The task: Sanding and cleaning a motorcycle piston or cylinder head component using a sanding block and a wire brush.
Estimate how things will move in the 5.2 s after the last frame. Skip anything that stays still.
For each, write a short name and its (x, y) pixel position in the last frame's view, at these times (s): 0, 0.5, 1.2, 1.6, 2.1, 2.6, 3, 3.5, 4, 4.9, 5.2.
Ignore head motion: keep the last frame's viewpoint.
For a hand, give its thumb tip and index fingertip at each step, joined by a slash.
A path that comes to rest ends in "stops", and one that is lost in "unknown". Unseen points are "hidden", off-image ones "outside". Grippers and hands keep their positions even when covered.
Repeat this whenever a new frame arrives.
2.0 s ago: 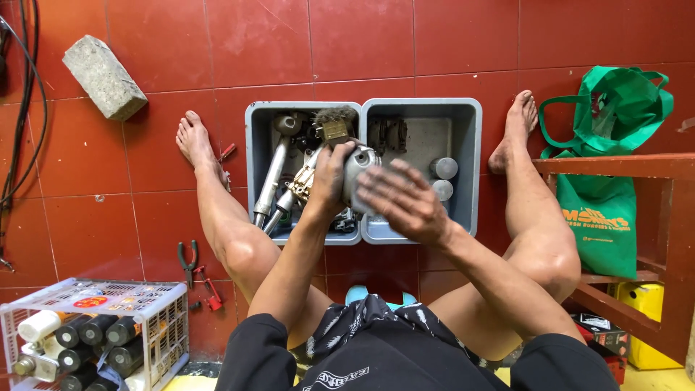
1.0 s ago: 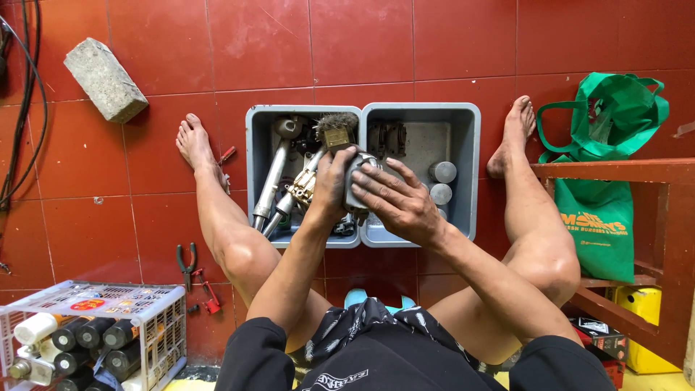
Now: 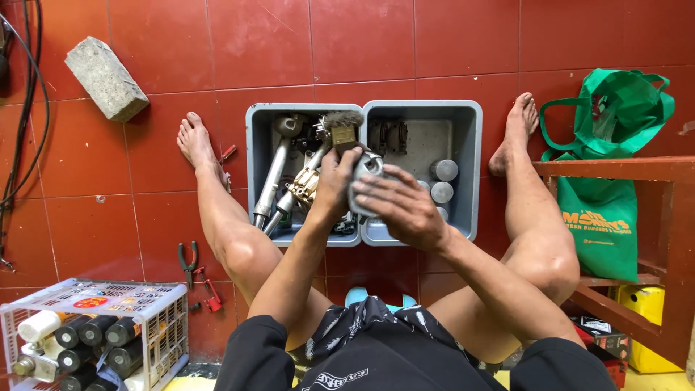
rounded silver metal housing: (368, 174) (353, 171) (349, 171) (350, 171) (350, 174) (357, 180) (358, 175) (356, 168) (363, 169) (362, 176) (356, 180)
orange-handled brush: (343, 136) (327, 131) (321, 132) (333, 136) stops
gray sandpaper piece: (359, 200) (345, 223) (350, 217) (351, 210) (361, 178) (371, 166) (362, 186) (347, 206) (350, 192) (377, 155) (357, 175)
left hand: (361, 149)/(368, 153) (346, 139)/(354, 143) (341, 138)/(357, 141) (341, 139)/(354, 146) (346, 143)/(357, 146) (357, 146)/(366, 149) (355, 147)/(366, 150) (356, 146)/(362, 150) (356, 149)/(363, 149) (356, 146)/(368, 144) (351, 156)/(363, 156)
right hand: (366, 209)/(351, 199) (351, 224)/(339, 220) (363, 220)/(343, 216) (360, 216)/(345, 206) (363, 197)/(352, 178) (376, 178)/(364, 162) (368, 198)/(355, 185) (355, 217)/(341, 203) (359, 201)/(344, 190) (385, 176)/(374, 156) (364, 191)/(349, 183)

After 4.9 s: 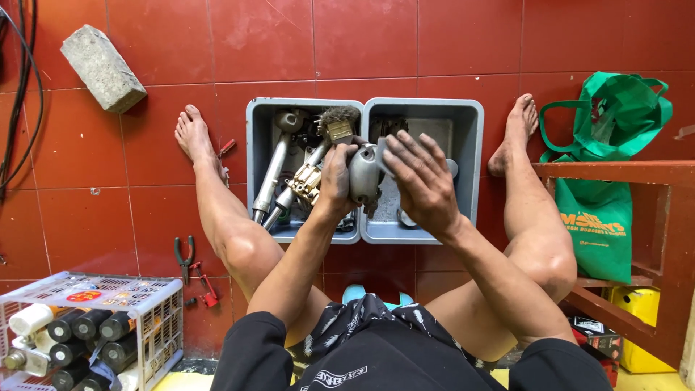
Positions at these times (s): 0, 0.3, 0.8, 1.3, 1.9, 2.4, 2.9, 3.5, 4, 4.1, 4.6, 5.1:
rounded silver metal housing: (365, 174) (359, 178) (366, 180) (364, 175) (360, 167) (356, 165) (356, 167) (349, 166) (356, 182) (356, 170) (357, 178) (358, 172)
gray sandpaper piece: (383, 153) (362, 173) (374, 169) (378, 165) (359, 204) (349, 213) (350, 208) (354, 204) (370, 185) (355, 206) (371, 172) (377, 189)
left hand: (361, 144)/(372, 142) (354, 154)/(366, 154) (367, 153)/(376, 153) (361, 145)/(371, 145) (355, 144)/(365, 141) (354, 140)/(369, 145) (352, 143)/(361, 141) (346, 141)/(353, 142) (354, 153)/(364, 150) (353, 146)/(362, 144) stops
right hand: (391, 174)/(380, 154) (368, 190)/(353, 181) (384, 177)/(367, 166) (384, 182)/(373, 163) (367, 213)/(352, 201) (363, 218)/(344, 210) (358, 213)/(343, 205) (367, 208)/(349, 202) (376, 192)/(361, 184) (363, 210)/(346, 202) (379, 181)/(365, 169) (390, 198)/(372, 186)

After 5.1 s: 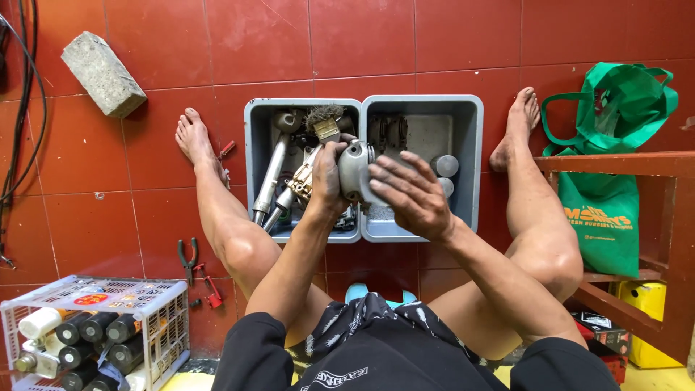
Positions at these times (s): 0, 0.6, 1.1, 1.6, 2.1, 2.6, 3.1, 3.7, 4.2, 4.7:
rounded silver metal housing: (354, 171) (356, 171) (358, 164) (358, 178) (363, 170) (360, 163) (360, 179) (381, 174) (369, 174) (367, 177)
orange-handled brush: (327, 130) (328, 129) (325, 128) (335, 134) (335, 136) (328, 139) (321, 135) (335, 137) (344, 136) (340, 132)
gray sandpaper piece: (371, 187) (368, 186) (348, 204) (359, 171) (358, 187) (359, 189) (371, 162) (396, 138) (381, 141) (381, 137)
left hand: (347, 143)/(358, 140) (352, 145)/(363, 145) (347, 143)/(356, 147) (355, 155)/(366, 152) (355, 154)/(364, 148) (338, 145)/(358, 144) (345, 141)/(356, 143) (353, 138)/(367, 131) (360, 134)/(382, 142) (349, 135)/(374, 152)
right hand: (384, 196)/(366, 184) (375, 197)/(360, 183) (357, 209)/(343, 202) (366, 191)/(350, 182) (365, 195)/(348, 189) (362, 201)/(347, 196) (377, 174)/(360, 164) (407, 144)/(392, 131) (390, 148)/(374, 137) (380, 155)/(369, 138)

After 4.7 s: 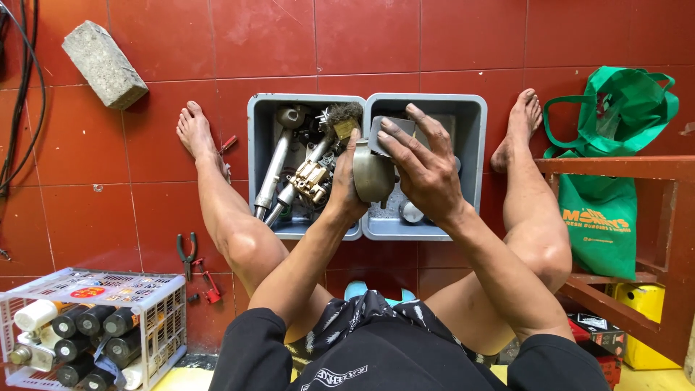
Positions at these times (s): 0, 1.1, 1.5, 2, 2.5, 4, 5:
rounded silver metal housing: (372, 174) (357, 151) (360, 153) (361, 152) (375, 182) (364, 160) (381, 175)
orange-handled brush: (346, 128) (319, 117) (321, 120) (332, 121) (347, 120) (338, 119) (352, 132)
gray sandpaper piece: (389, 134) (366, 181) (371, 170) (363, 162) (379, 155) (355, 211) (405, 132)
left hand: (356, 130)/(380, 148) (345, 122)/(362, 141) (351, 126)/(363, 146) (353, 118)/(367, 144) (366, 130)/(371, 145) (357, 126)/(369, 152) (377, 135)/(392, 132)
right hand: (387, 151)/(376, 134) (376, 191)/(358, 184) (372, 185)/(354, 178) (373, 176)/(358, 168) (389, 169)/(373, 158) (362, 211)/(348, 211) (415, 135)/(413, 133)

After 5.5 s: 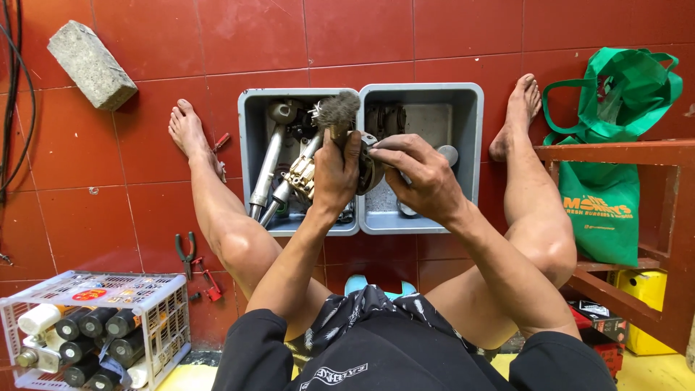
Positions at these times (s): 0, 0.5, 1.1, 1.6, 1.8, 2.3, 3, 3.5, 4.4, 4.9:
orange-handled brush: (339, 129) (333, 131) (339, 131) (342, 133) (339, 131) (339, 131) (336, 131) (330, 128) (327, 111) (346, 116)
gray sandpaper piece: (380, 152) (380, 157) (384, 155) (385, 157) (385, 153) (386, 151) (382, 152) (401, 148) (340, 213) (352, 216)
left hand: (362, 135)/(352, 139) (352, 131)/(351, 136) (357, 134)/(353, 139) (361, 136)/(358, 137) (357, 134)/(356, 138) (357, 134)/(354, 139) (351, 132)/(355, 141) (348, 132)/(349, 141) (356, 122)/(374, 148) (352, 131)/(377, 148)
right hand: (383, 156)/(372, 155) (385, 153)/(369, 152) (389, 151)/(374, 152) (390, 152)/(376, 153) (395, 148)/(381, 147) (396, 151)/(381, 147) (396, 151)/(377, 149) (407, 147)/(396, 145) (351, 223)/(337, 219) (375, 222)/(346, 222)

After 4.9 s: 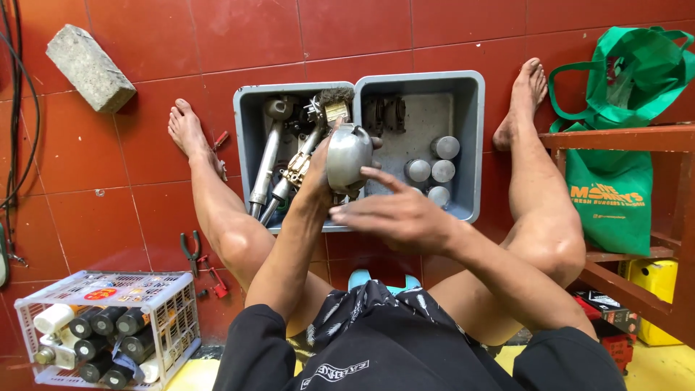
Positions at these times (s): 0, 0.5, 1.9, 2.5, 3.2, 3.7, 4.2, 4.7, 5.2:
rounded silver metal housing: (349, 159) (342, 163) (340, 139) (351, 142) (329, 135) (333, 136) (343, 161) (349, 167) (339, 160)
orange-handled brush: (337, 112) (328, 114) (398, 105) (415, 139) (397, 166) (399, 177) (418, 158) (427, 156) (424, 160)
gray sandpaper piece: (341, 216) (380, 147) hidden hidden hidden hidden hidden hidden hidden
left hand: (343, 127)/(370, 143) (331, 120)/(375, 117) (317, 114)/(334, 115) (347, 117)/(349, 119) (309, 112)/(326, 99) (302, 111)/(334, 110) (336, 123)/(358, 142) (349, 126)/(375, 147) (336, 133)/(369, 145)
right hand: (365, 221)/(335, 221) (375, 144)/(377, 140) (399, 124)/(401, 96) (389, 148)/(395, 110) (368, 154)/(356, 149) (371, 168)/(361, 175) (396, 142)/(379, 146) (409, 136)/(391, 140) (402, 144)/(386, 147)

